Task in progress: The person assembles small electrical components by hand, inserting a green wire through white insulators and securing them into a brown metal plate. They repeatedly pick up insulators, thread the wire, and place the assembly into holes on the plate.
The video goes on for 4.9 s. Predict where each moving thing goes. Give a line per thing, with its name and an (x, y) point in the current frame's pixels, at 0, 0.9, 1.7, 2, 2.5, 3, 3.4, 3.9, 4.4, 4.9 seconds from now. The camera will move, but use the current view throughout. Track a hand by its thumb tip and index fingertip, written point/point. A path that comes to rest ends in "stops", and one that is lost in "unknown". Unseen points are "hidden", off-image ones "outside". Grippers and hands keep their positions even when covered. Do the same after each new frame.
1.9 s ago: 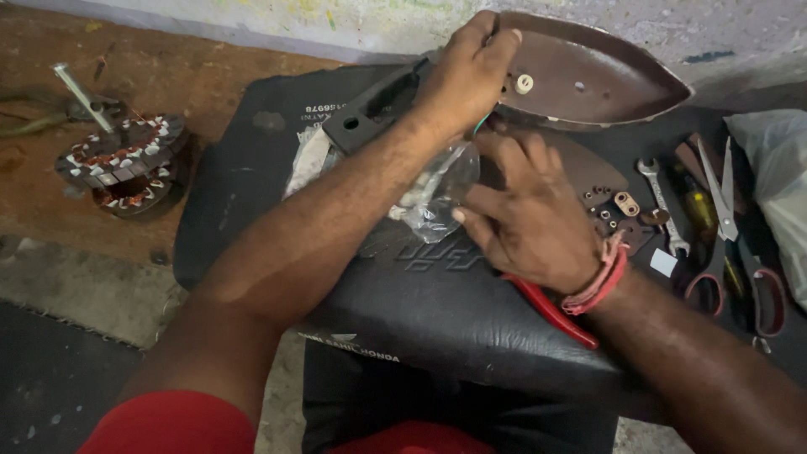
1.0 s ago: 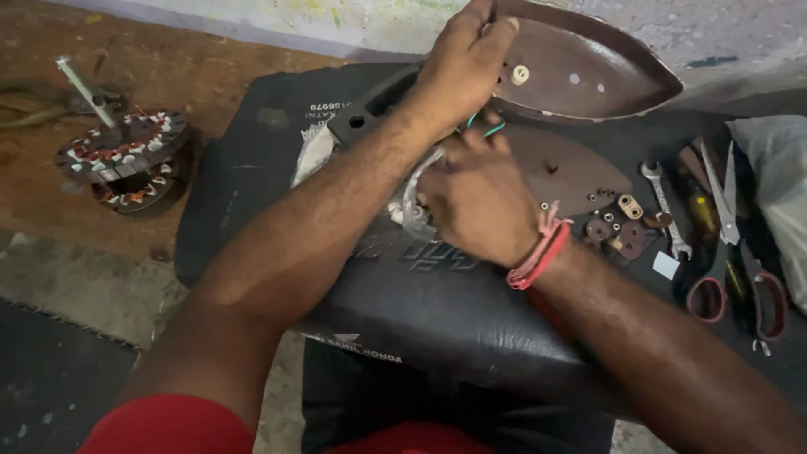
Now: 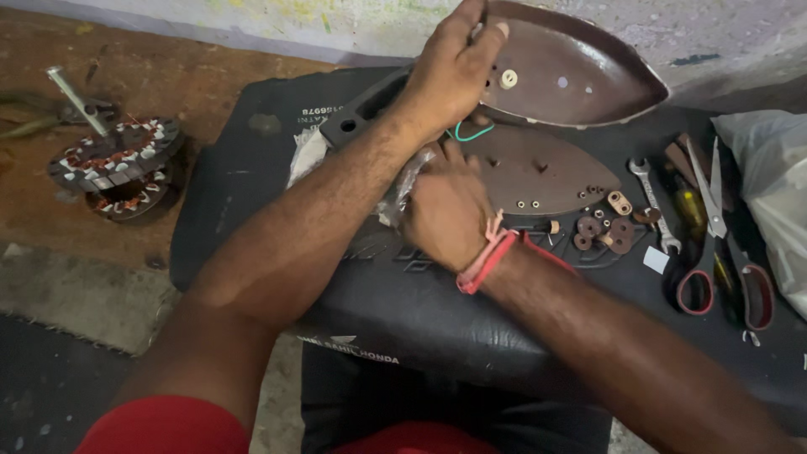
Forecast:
brown metal iron cover plate: (564, 68) (557, 68) (591, 95) (588, 98) (585, 95) (590, 100) (591, 96) (587, 102) (588, 100) (597, 103)
small clear plastic bag of insulators: (403, 192) (414, 207) stops
green wire: (465, 135) (453, 145) (435, 113) stops
left hand: (504, 28)/(504, 8) (498, 30)/(496, 12) (541, 74)/(544, 35) (542, 73)/(548, 33) (536, 69)/(534, 30) (543, 76)/(545, 33) (538, 78)/(545, 35) (550, 83)/(544, 37) (544, 68)/(526, 75) (539, 70)/(524, 90)
right hand: (400, 207)/(398, 176) (520, 189)/(529, 178) (545, 114)/(554, 112) (545, 114)/(549, 111) (580, 111)/(592, 97) (549, 130)/(552, 111) (548, 126)/(547, 115) (551, 129)/(547, 117) (546, 133)/(549, 124) (554, 135)/(567, 113)

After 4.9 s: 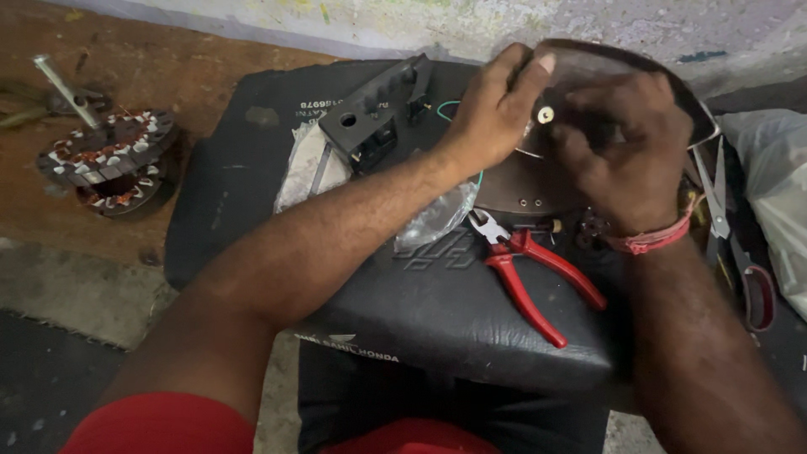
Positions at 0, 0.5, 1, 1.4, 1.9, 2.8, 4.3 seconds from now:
brown metal iron cover plate: (605, 98) (602, 100) (591, 97) (581, 99) (581, 99) (582, 100) (593, 104)
right hand: (562, 130)/(577, 108) (550, 133)/(555, 115) (550, 133)/(554, 116) (547, 132)/(556, 120) (545, 137)/(556, 124) (551, 134)/(566, 118) (561, 173)/(559, 164)

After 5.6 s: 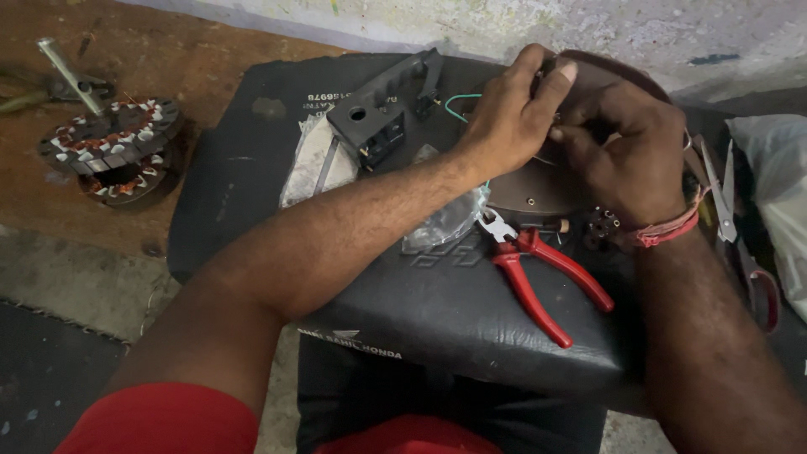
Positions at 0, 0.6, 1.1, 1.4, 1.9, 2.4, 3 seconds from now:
brown metal iron cover plate: (599, 103) (601, 103) (610, 104) (606, 104) (612, 101) (620, 98) (614, 93)
left hand: (569, 73)/(551, 81) (569, 75)/(550, 82) (573, 76)/(552, 78) (570, 69)/(554, 70) (573, 75)/(557, 62) (577, 71)/(562, 58) (578, 73)/(569, 44)
right hand: (565, 128)/(579, 126) (564, 126)/(579, 123) (563, 113)/(576, 110) (571, 122)/(586, 109) (564, 123)/(583, 112) (569, 122)/(589, 110) (558, 115)/(577, 106)

